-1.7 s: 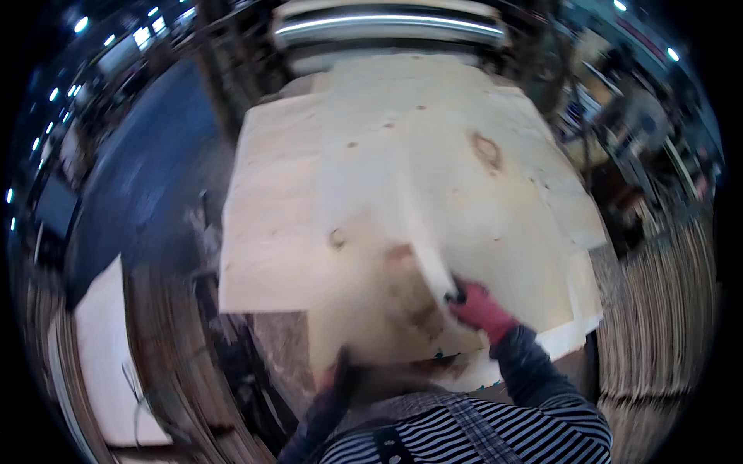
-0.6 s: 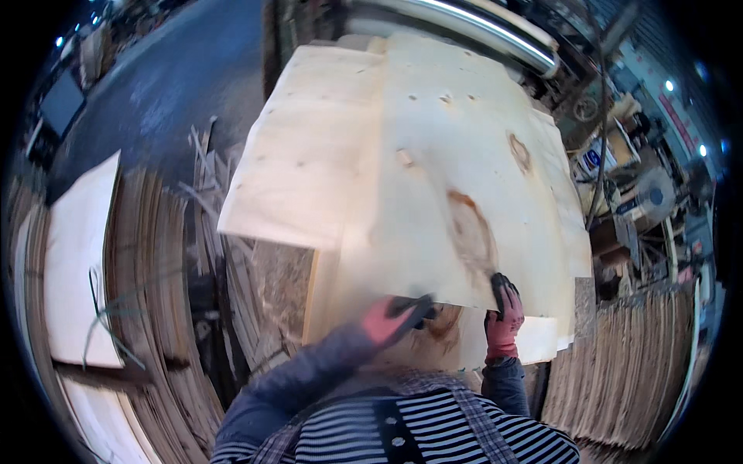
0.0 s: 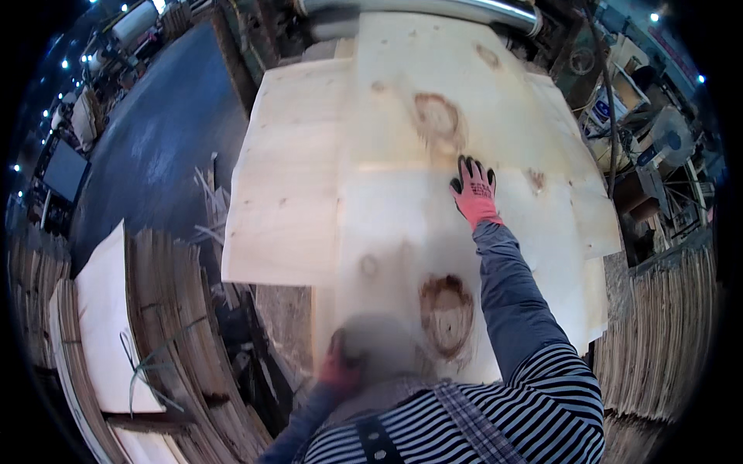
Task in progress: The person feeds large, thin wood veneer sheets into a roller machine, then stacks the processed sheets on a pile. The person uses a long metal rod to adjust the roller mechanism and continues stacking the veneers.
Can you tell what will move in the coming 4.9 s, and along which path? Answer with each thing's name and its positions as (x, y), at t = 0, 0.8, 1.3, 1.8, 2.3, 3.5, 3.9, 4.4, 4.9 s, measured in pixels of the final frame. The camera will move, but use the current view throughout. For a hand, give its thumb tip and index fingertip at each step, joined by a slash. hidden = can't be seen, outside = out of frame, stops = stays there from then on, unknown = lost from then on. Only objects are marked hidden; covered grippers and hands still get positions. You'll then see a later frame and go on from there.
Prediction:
veneer sheet with large brown knots: (453, 238) (465, 238) (466, 155) (447, 116) (461, 168) (461, 182) (461, 180) stops
left hand: (367, 359)/(338, 330) (360, 349)/(366, 333) (358, 350)/(332, 325) (341, 339)/(327, 322) (347, 335)/(331, 314) stops
right hand: (454, 186)/(462, 162) (479, 398)/(492, 379) (473, 318)/(480, 289) (463, 252)/(468, 224) (467, 346)/(468, 321) (443, 354)/(449, 332) stops

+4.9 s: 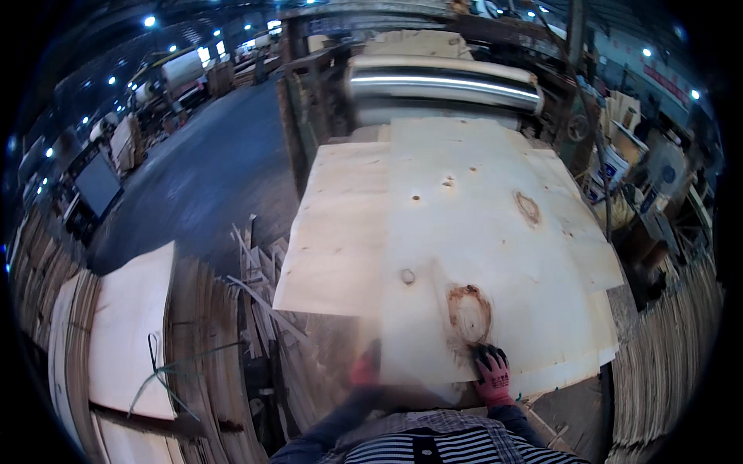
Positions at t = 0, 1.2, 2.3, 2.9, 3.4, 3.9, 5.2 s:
long narrow veneer strip: hidden hidden hidden hidden (306, 232) (306, 232) (353, 263)
left hand: (379, 366)/(367, 347) (392, 357)/(377, 339) (398, 381)/(383, 351) (348, 380)/(338, 370) (335, 336)/(315, 316) (342, 329)/(328, 307) (292, 373)/(279, 358)

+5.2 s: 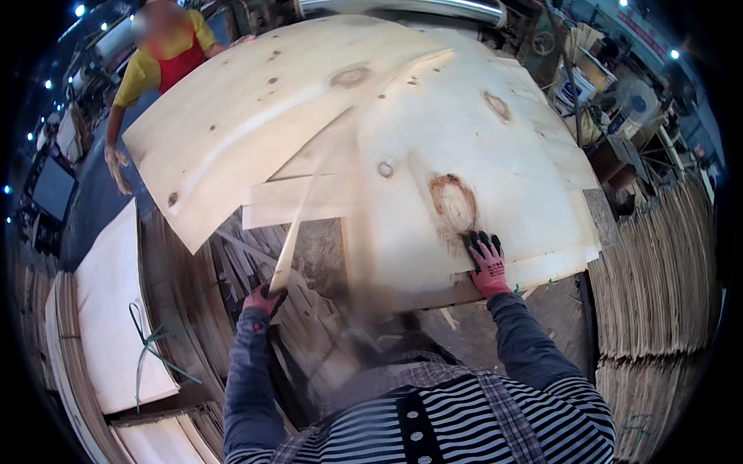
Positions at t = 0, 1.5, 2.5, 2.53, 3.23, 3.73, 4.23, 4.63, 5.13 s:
long narrow veneer strip: (331, 157) (591, 240) (511, 205) (490, 167) (158, 266) hidden hidden hidden hidden
left hand: (282, 296)/(265, 284) (448, 383)/(438, 377) outside outside (248, 377)/(235, 377) (233, 266)/(208, 260) (235, 248)/(221, 254) (380, 263)/(362, 231) (403, 281)/(380, 260)
right hand: (474, 271)/(470, 247) (474, 261)/(472, 242) (471, 264)/(471, 242) (470, 265)/(470, 242) (479, 268)/(479, 246) (492, 274)/(490, 253) (490, 275)/(489, 254) (485, 277)/(483, 256) (483, 276)/(482, 257)

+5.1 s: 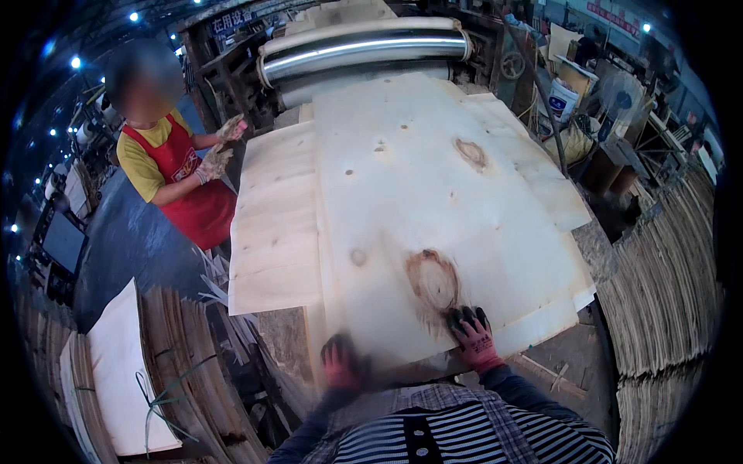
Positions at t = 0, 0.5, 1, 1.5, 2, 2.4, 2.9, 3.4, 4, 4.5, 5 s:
left hand: (369, 362)/(345, 344) (364, 366)/(348, 343) (348, 377)/(320, 360) outside unknown
right hand: (456, 348)/(453, 329) (458, 349)/(455, 329) (450, 352)/(442, 327) (367, 390)/(343, 372) outside unknown

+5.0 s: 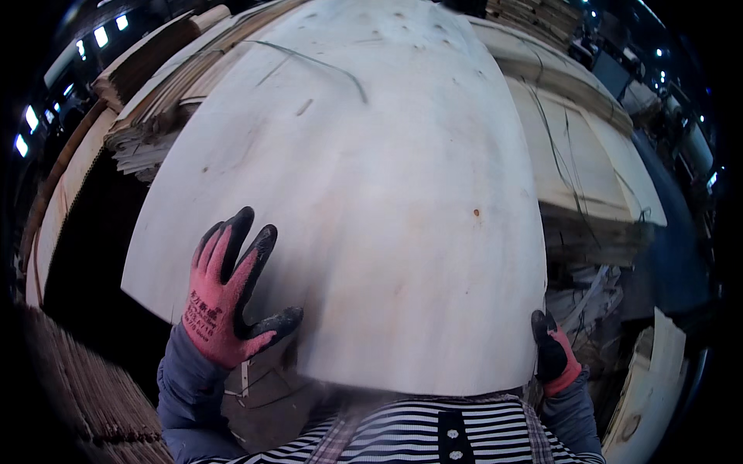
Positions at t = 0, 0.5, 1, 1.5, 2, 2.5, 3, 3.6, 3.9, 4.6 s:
bundle of pale veneer sheets: (371, 151) (377, 178) (366, 144) (391, 125) (438, 158) (610, 287) hidden hidden hidden (685, 363)
left hand: (287, 326)/(270, 241) (360, 382)/(343, 347) (357, 358)/(353, 333) (241, 163)/(239, 164) (275, 140)/(269, 145) (368, 170)/(369, 174) (641, 255)/(629, 252) (645, 349)/(658, 340) (621, 338)/(628, 327) (657, 360)/(657, 362)
right hand: (539, 316)/(520, 310) (506, 357)/(499, 345) (514, 235)/(515, 226) (521, 230)/(513, 227) (556, 295)/(553, 297) (566, 453)/(567, 451) unknown

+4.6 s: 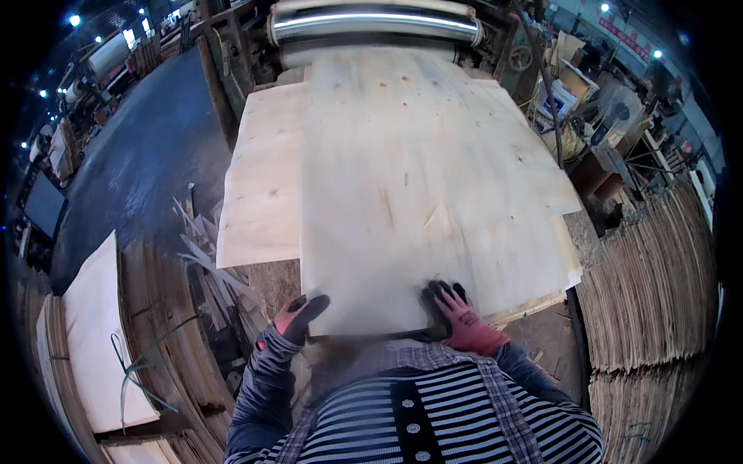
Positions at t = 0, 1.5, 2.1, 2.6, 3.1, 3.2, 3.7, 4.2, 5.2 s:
pale veneer sheet with small knots: (395, 168) outside hidden hidden hidden hidden hidden hidden hidden
pale veneer sheet with end crack: hidden (405, 158) (390, 91) hidden hidden hidden hidden hidden hidden
streaked veneer sheet with split end: hidden hidden (395, 213) (375, 195) (360, 204) (356, 197) (376, 109) (363, 64) hidden
wavy streaked veneer sheet: hidden hidden hidden hidden hidden hidden (379, 245) (393, 175) (385, 128)
left hand: (330, 327)/(327, 299) (294, 305)/(303, 299) (323, 330)/(300, 298) (287, 309)/(284, 294) (280, 252)/(285, 230) (274, 261)/(276, 241) (323, 300)/(305, 287) (322, 298)/(306, 285) (324, 316)/(301, 300)
right hand: (435, 344)/(435, 298) (479, 310)/(471, 286) (433, 150)/(434, 129) (449, 311)/(452, 273) (497, 296)/(502, 269) (518, 274)/(523, 249) (427, 189)/(429, 166) (394, 250)/(394, 210) (447, 240)/(444, 205)

